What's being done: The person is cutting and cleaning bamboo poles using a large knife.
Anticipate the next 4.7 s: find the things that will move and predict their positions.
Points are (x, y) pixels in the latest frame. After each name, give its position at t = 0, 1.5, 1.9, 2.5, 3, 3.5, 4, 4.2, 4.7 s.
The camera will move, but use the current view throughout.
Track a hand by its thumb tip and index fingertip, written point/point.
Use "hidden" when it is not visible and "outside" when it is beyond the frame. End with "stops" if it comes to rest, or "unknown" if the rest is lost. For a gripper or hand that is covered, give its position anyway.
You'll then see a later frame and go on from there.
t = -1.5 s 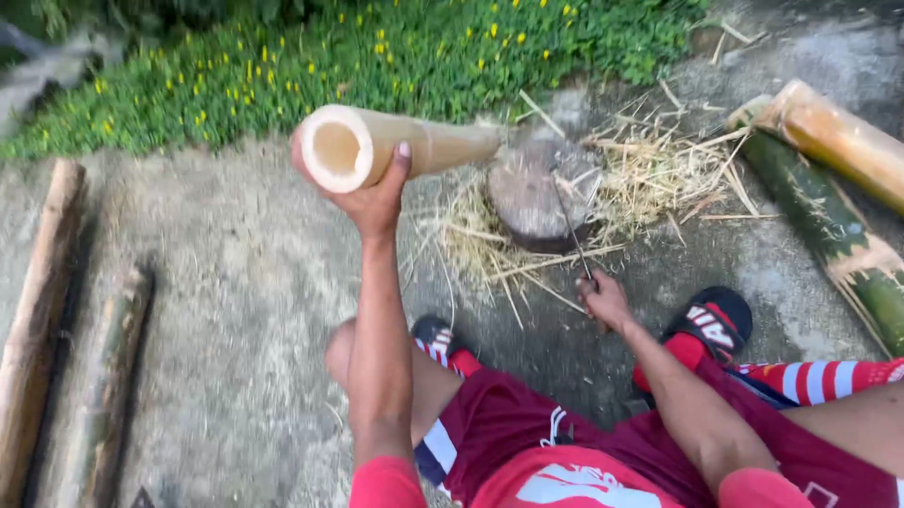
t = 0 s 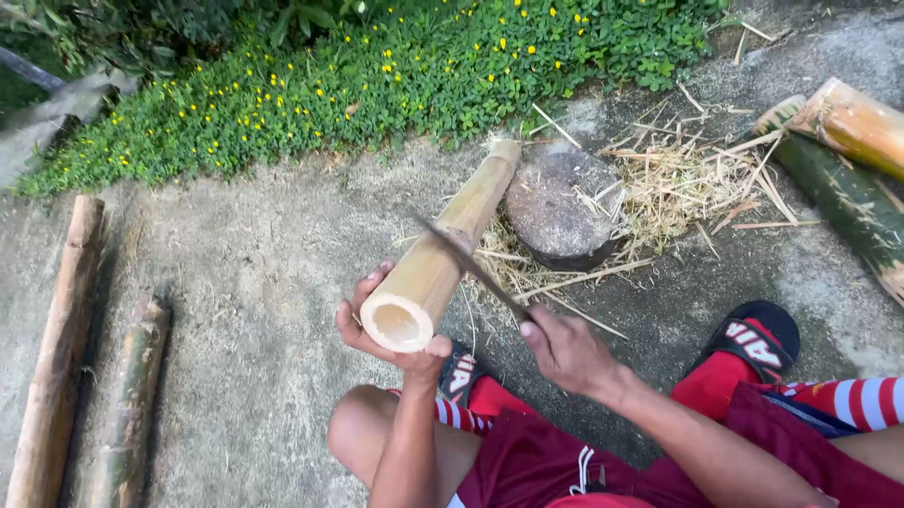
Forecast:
large dark-bladed knife: (480, 275) (473, 306) (496, 277) (491, 284) (494, 264) (495, 266) (480, 302) (485, 288) (488, 274)
left hand: (453, 356)/(346, 302) (485, 340)/(390, 285) (476, 355)/(386, 287) (475, 355)/(387, 285) (474, 354)/(385, 284) (472, 353)/(381, 289) (478, 354)/(385, 295) (474, 343)/(382, 290) (467, 335)/(389, 280)
right hand: (531, 325)/(536, 331) (538, 336)/(540, 338) (541, 337)/(541, 340) (541, 332)/(542, 338) (540, 325)/(546, 329) (539, 330)/(550, 340) (536, 339)/(542, 342) (544, 340)/(543, 340) (544, 334)/(549, 338)

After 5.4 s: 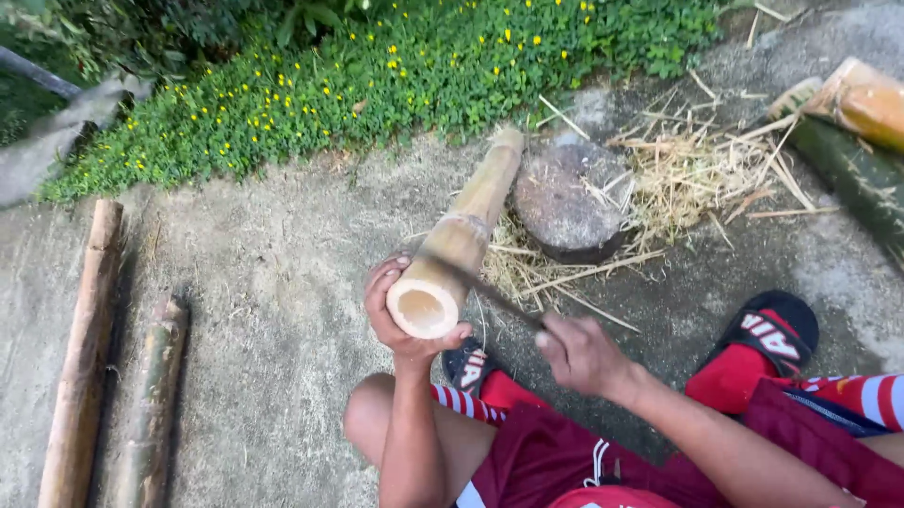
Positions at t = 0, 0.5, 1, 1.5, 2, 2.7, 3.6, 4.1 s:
pale peeled bamboo tube: (462, 229) (454, 226) (455, 229) (453, 222) (444, 217) stops
large dark-bladed knife: (486, 291) (476, 285) (509, 262) (503, 256) (460, 287) (494, 243) (490, 247) (486, 256)
left hand: (471, 326)/(392, 274) (462, 322)/(372, 282) (465, 333)/(374, 283) (459, 329)/(362, 289) (449, 330)/(355, 283) (451, 330)/(360, 281) (457, 318)/(361, 280) (448, 304)/(356, 273)
right hand: (539, 325)/(546, 326) (531, 332)/(533, 327) (547, 297)/(548, 305) (541, 299)/(549, 315) (526, 320)/(534, 320) (537, 299)/(540, 306) (532, 302)/(542, 318) (530, 299)/(537, 302)

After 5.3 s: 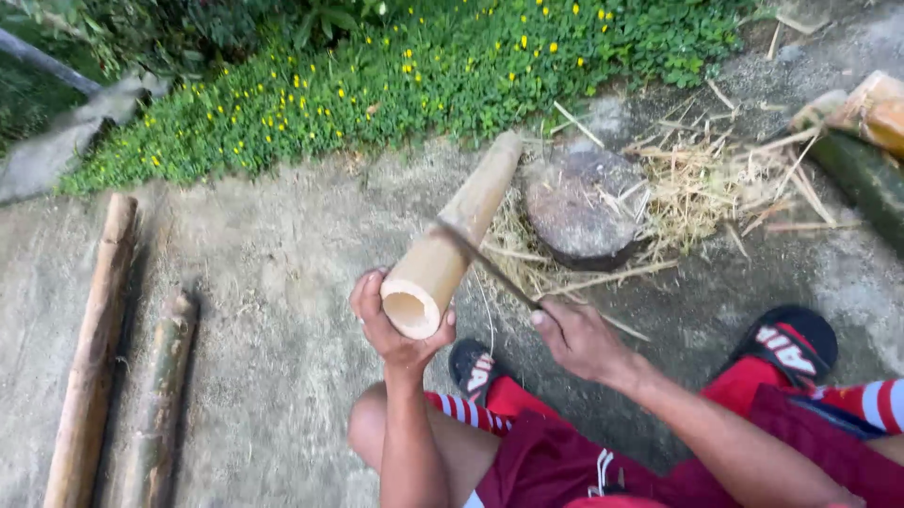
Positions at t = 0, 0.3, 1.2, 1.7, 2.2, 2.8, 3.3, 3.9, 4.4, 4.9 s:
large dark-bladed knife: (492, 268) (481, 269) (489, 266) (491, 263) (491, 259) (500, 247) (494, 250) (499, 236) (491, 265) (478, 280)
left hand: (454, 301)/(374, 270) (458, 302)/(378, 272) (454, 299)/(378, 274) (454, 300)/(371, 276) (458, 316)/(364, 272) (455, 324)/(360, 272) (460, 327)/(364, 275) (463, 333)/(367, 281) stops
right hand: (538, 317)/(547, 328) (534, 306)/(541, 313) (535, 307)/(545, 322) (533, 296)/(539, 307) (529, 308)/(541, 317) (532, 300)/(544, 315) (531, 303)/(537, 313) (533, 297)/(540, 316) (530, 312)/(539, 315) (528, 310)/(536, 315)

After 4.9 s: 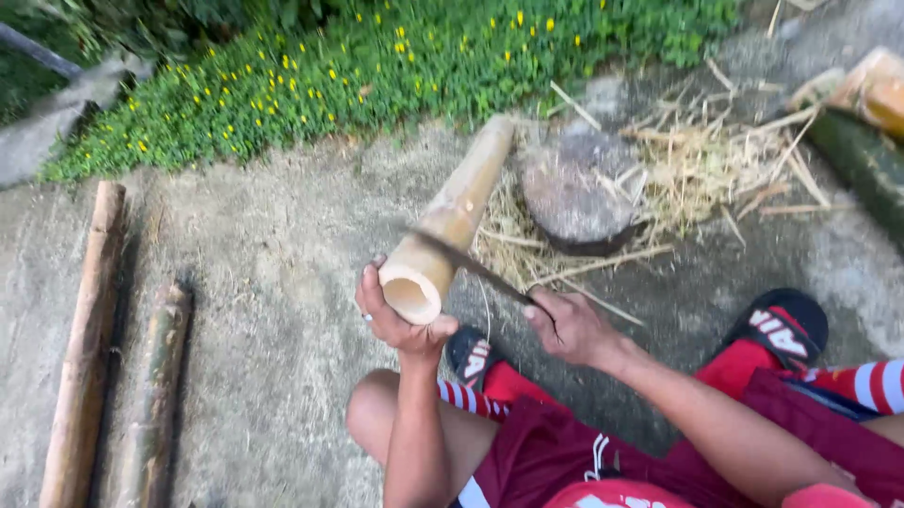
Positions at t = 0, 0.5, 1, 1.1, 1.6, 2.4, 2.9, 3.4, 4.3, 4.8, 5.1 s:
large dark-bladed knife: (479, 270) (534, 216) (464, 267) (484, 254) (481, 256) (479, 245) (481, 243) (470, 273) (469, 261) (484, 250) (468, 254)
left hand: (461, 328)/(369, 271) (444, 291)/(364, 265) (425, 283)/(361, 267) (424, 286)/(361, 270) (428, 289)/(379, 266) (422, 284)/(376, 263) (428, 276)/(348, 249) (434, 283)/(357, 259) (441, 282)/(365, 260) (441, 276)/(366, 254) (440, 279)/(380, 258)
right hand: (528, 300)/(536, 305) (559, 268)/(561, 268) (522, 304)/(531, 315) (526, 299)/(534, 310) (533, 300)/(537, 307) (524, 291)/(533, 301) (532, 294)/(539, 307) (527, 307)/(538, 318) (523, 299)/(532, 310) stops

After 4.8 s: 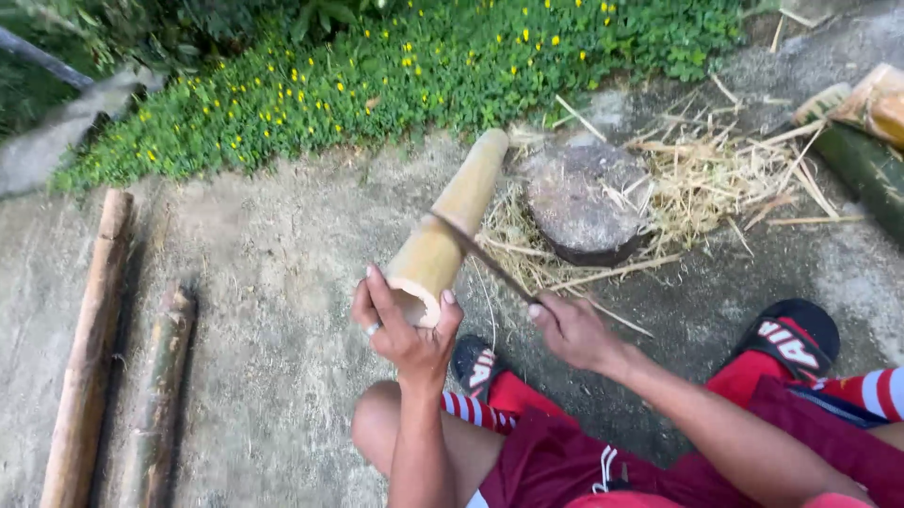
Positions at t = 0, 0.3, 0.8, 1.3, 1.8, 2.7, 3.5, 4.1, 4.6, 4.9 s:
pale peeled bamboo tube: (449, 226) (447, 219) (446, 224) (444, 226) (446, 224) (442, 227) (442, 219) (436, 225) (435, 219) (432, 219)
large dark-bladed knife: (487, 260) (471, 263) (485, 265) (480, 258) (494, 240) (487, 257) (495, 250) (487, 260) (475, 256) (467, 260)
left hand: (445, 286)/(371, 264) (444, 289)/(385, 267) (436, 287)/(376, 267) (433, 287)/(373, 271) (433, 288)/(375, 272) (460, 297)/(383, 272) (455, 299)/(374, 272) (436, 289)/(365, 272) (423, 278)/(365, 267) (432, 282)/(366, 267)
right hand: (535, 310)/(541, 319) (528, 309)/(535, 316) (532, 302)/(538, 312) (525, 306)/(530, 312) (529, 299)/(536, 315) (532, 305)/(541, 320) (529, 295)/(535, 300) (533, 303)/(540, 316) (520, 303)/(529, 313) (518, 308)/(527, 318)

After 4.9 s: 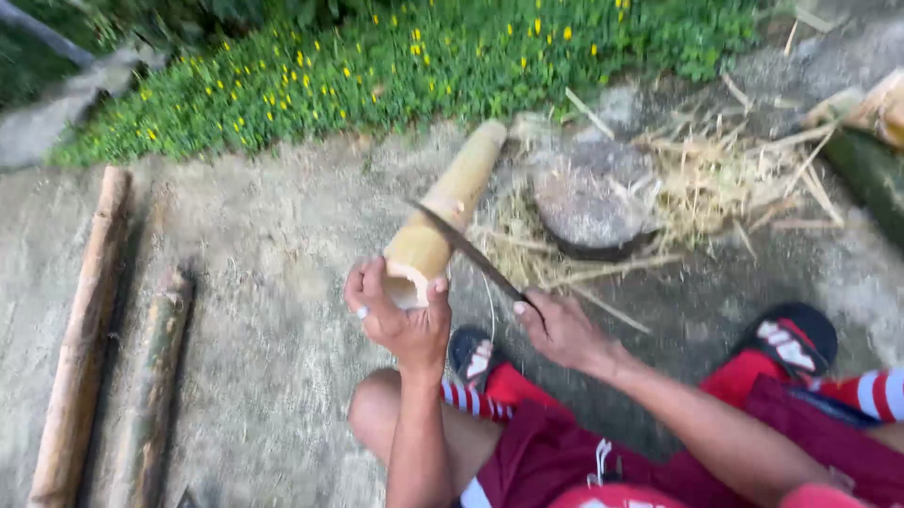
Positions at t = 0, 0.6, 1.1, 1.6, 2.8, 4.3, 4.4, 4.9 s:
pale peeled bamboo tube: (445, 212) (445, 217) (447, 214) (444, 209) (479, 215) (474, 206) (479, 213) (477, 213)
large dark-bladed knife: (475, 255) (480, 256) (504, 242) (482, 256) (482, 269) (497, 256) (516, 254) (488, 268)
left hand: (443, 276)/(377, 257) (442, 276)/(373, 253) (442, 273)/(377, 259) (444, 274)/(381, 257) (457, 280)/(380, 252) (454, 270)/(382, 248) (455, 272)/(383, 249) (463, 278)/(389, 254)
right hand: (525, 305)/(532, 315) (528, 307)/(533, 314) (535, 290)/(541, 303) (532, 298)/(536, 303) (543, 321)/(546, 322) (546, 308)/(554, 312) (557, 299)/(564, 309) (548, 314)/(557, 318)

